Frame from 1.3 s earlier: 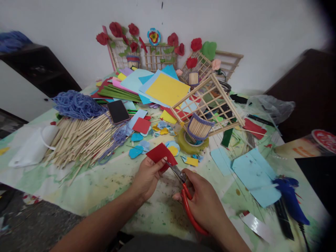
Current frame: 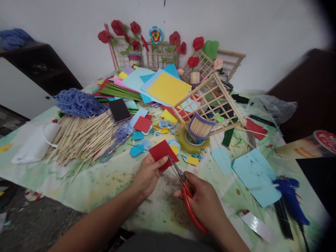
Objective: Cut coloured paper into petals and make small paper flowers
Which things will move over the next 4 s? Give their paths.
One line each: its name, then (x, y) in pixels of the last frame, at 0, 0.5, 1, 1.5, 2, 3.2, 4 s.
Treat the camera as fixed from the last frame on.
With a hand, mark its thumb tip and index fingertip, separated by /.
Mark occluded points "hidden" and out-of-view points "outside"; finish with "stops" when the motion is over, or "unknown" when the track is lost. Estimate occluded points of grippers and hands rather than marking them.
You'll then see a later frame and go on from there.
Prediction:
red-handled scissors: (185, 188) (184, 189) (184, 189) (184, 188) (184, 188) (185, 189) (200, 177)
red paper square: (163, 154) (162, 156) (165, 160) (164, 160) (167, 161) (165, 168) (157, 156)
narrow red paper strip: hidden hidden hidden hidden hidden (177, 162) (174, 168)
left hand: (169, 156)/(167, 147) (164, 152)/(165, 146) (168, 156)/(168, 150) (168, 156)/(167, 152) (166, 155)/(165, 153) (170, 158)/(166, 156) (160, 149)/(157, 145)
right hand: (179, 188)/(185, 189) (179, 190)/(183, 191) (176, 191)/(179, 187) (176, 190)/(177, 185) (177, 191)/(177, 186) (177, 192)/(178, 184) (189, 181)/(193, 170)

